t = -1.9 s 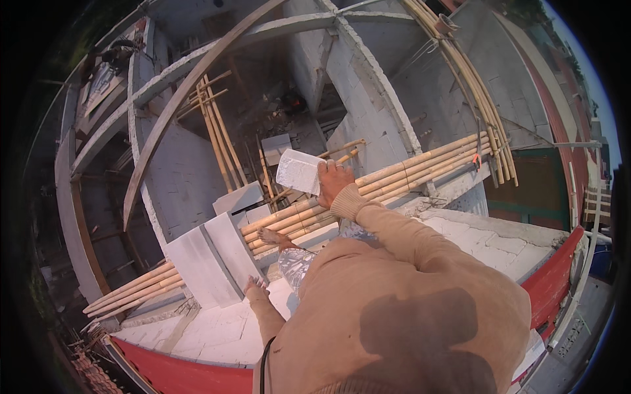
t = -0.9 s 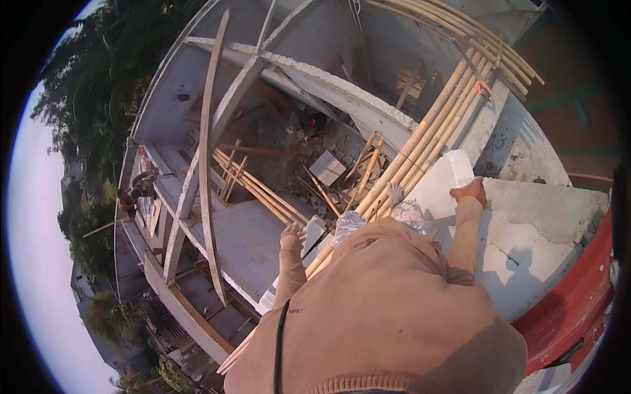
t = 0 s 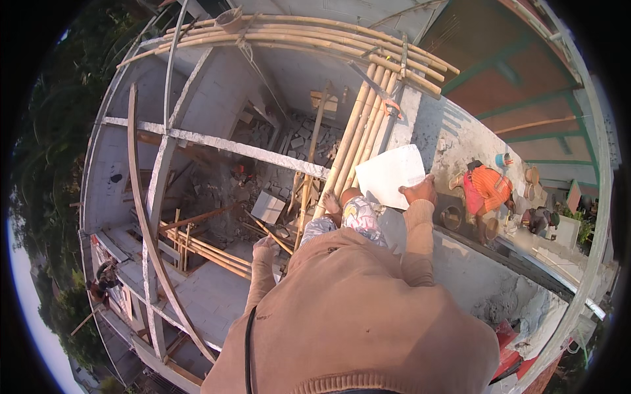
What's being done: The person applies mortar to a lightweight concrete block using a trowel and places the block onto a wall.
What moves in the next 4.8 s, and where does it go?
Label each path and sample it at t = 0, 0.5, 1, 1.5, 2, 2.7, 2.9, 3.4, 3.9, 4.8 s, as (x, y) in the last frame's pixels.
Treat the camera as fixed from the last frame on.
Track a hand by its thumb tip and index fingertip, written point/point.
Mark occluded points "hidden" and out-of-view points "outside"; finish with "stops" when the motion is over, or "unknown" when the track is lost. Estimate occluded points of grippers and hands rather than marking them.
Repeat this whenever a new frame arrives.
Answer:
white lightweight concrete block: (390, 175) (405, 112) (384, 31) outside outside outside outside outside outside outside
left hand: (265, 237)/(269, 237) (290, 136)/(288, 140) (344, 59)/(337, 69) (327, 17)/(343, 14) outside outside outside outside outside outside
right hand: (401, 189)/(427, 178) (419, 120)/(437, 110) (402, 40)/(407, 24) outside outside unknown

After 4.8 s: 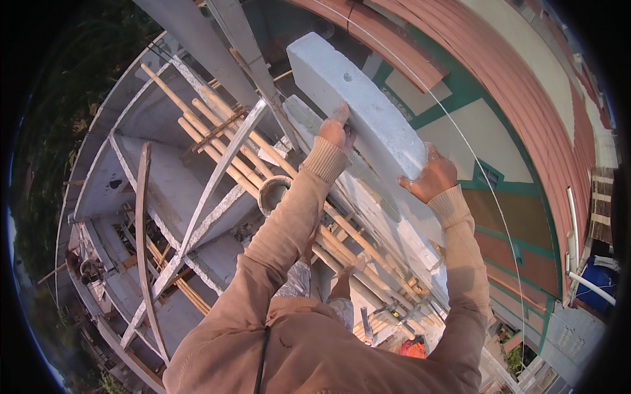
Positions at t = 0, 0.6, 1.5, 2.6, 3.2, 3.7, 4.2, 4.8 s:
white lightweight concrete block: (360, 110) (344, 88) (332, 92) (320, 93) (335, 126) (417, 282) (334, 308) (292, 279)
left hand: (339, 103)/(351, 108) (343, 86)/(341, 95) (334, 83)/(331, 93) (325, 81)/(325, 88) (318, 140)/(318, 143) (393, 293)/(413, 279) (338, 347)/(334, 318) (317, 316)/(287, 317)
right hand: (405, 182)/(423, 150) (390, 143)/(403, 117) (369, 134)/(384, 113) (355, 134)/(369, 114) (380, 188)/(398, 155) (449, 349)/(469, 326) (418, 336)/(410, 301) (323, 270)/(319, 262)

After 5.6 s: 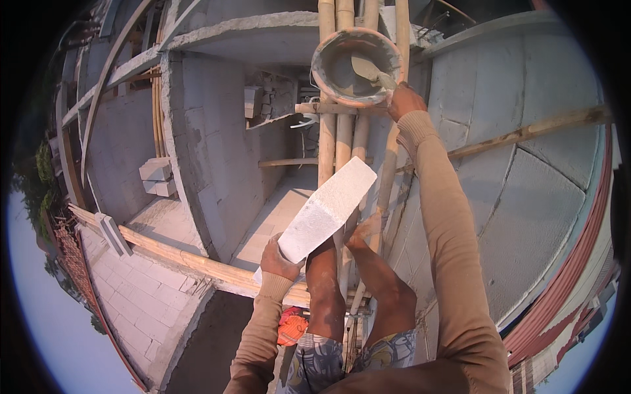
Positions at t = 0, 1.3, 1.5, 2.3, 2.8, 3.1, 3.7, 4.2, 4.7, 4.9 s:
white lightweight concrete block: (323, 212) (149, 348) (158, 351) (160, 370) (141, 371) (133, 382) outside outside (104, 391) (98, 390)
wooden-handled metal trowel: (375, 74) (219, 160) (228, 169) (245, 204) hidden (198, 96) hidden hidden (64, 188) hidden
left hand: (305, 256)/(284, 234) (158, 359)/(134, 333) (169, 365)/(146, 338) (176, 385)/(143, 354) outside/(143, 371) outside/(124, 370) outside/(99, 376) outside/(97, 380) outside/(94, 369) outside/(90, 370)

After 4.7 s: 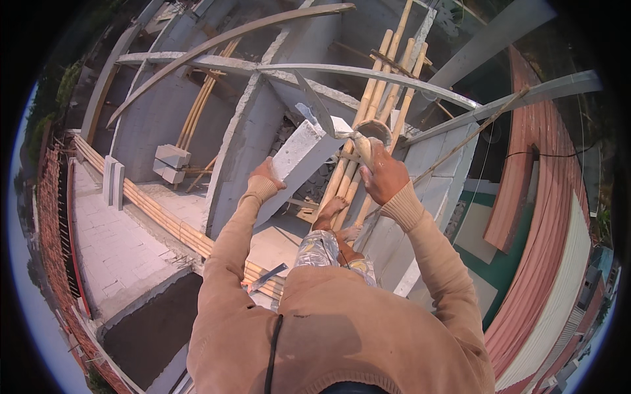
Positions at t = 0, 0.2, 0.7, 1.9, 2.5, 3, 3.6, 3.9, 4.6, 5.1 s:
white lightweight concrete block: (304, 160) (283, 163) (259, 190) (248, 227) (248, 233) (241, 229) (250, 229) (257, 228) (257, 198) (277, 186)
wooden-handled metal trowel: (325, 118) (311, 71) (300, 53) (160, 162) (252, 194) (166, 211) (191, 181) (261, 190) outside (323, 59)
left hand: (283, 186)/(271, 162) (273, 190)/(260, 163) (254, 204)/(243, 181) (252, 244)/(236, 229) (257, 253)/(240, 238) (250, 255)/(230, 244) (254, 252)/(237, 238) (261, 250)/(244, 235) (264, 233)/(240, 222) (269, 227)/(248, 211)
right hand: (362, 167)/(372, 141) (336, 151)/(353, 122) (291, 153)/(306, 134) (207, 181)/(218, 162) (282, 206)/(291, 188) (209, 235)/(218, 212) (228, 199)/(243, 175) (296, 187)/(296, 174) (301, 91)/(293, 96) (322, 123)/(329, 123)

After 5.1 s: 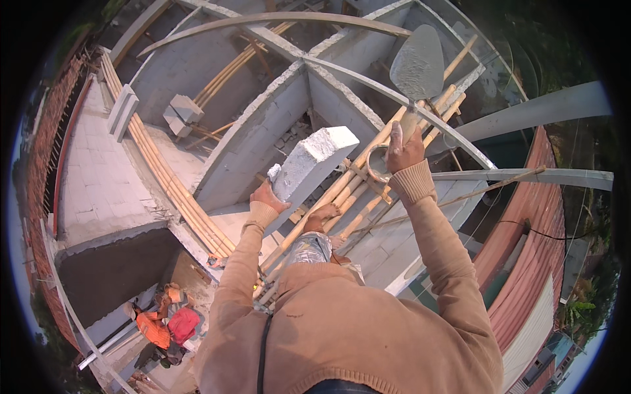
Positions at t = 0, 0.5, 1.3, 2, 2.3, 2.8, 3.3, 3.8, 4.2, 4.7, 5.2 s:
white lightweight concrete block: (310, 167) (316, 167) (336, 172) (351, 169) (354, 169) (372, 176) (383, 186) (382, 191) (378, 191) (371, 195) (384, 195)
wooden-handled metal trowel: (416, 77) (334, 149) (373, 161) (418, 124) (408, 119) (410, 171) (438, 177) (477, 177) (468, 177) (422, 202) (458, 190)
left hand: (288, 204)/(272, 181) (295, 199)/(282, 175) (306, 201)/(300, 174) (328, 194)/(321, 168) (331, 192)/(326, 168) (343, 198)/(342, 172) (360, 198)/(365, 172) (356, 201)/(361, 176) (348, 205)/(352, 178) stops
right hand: (393, 127)/(395, 130) (372, 175)/(384, 162) (403, 182)/(409, 187) (424, 180)/(434, 174) (419, 172)/(431, 173) (420, 199)/(431, 198) (446, 207)/(452, 213) (463, 213)/(454, 220) (450, 213)/(446, 220) (434, 233)/(437, 239) (443, 232)/(446, 234)

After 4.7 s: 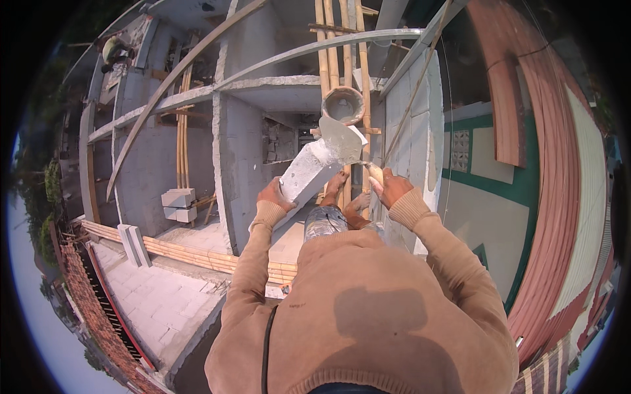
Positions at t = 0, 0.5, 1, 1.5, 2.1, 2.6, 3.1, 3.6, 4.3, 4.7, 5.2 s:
white lightweight concrete block: (311, 172) (319, 164) (320, 165) (327, 153) (338, 142) (324, 119) (302, 148) (302, 151) (307, 151) (303, 160) (303, 160)
wooden-handled metal trowel: (347, 146) (371, 103) (355, 135) (403, 75) (420, 150) (382, 147) (346, 119) (336, 141) stops
left hand: (295, 202)/(280, 179) (296, 201)/(281, 182) (300, 195)/(284, 172) (302, 186)/(287, 161) (319, 169)/(298, 139) (312, 153)/(286, 133) (304, 171)/(282, 165) (310, 171)/(298, 166) (315, 170)/(304, 165) (310, 179)/(299, 175) (311, 179)/(301, 175)
right hand: (379, 166)/(392, 164) (386, 158)/(397, 153) (385, 159)/(398, 157) (394, 139)/(404, 144) (415, 177)/(427, 176) (382, 164)/(391, 167) (348, 139)/(356, 136) (341, 156)/(348, 151) (344, 107)/(345, 108) (340, 107)/(342, 108) (338, 107)/(338, 108)

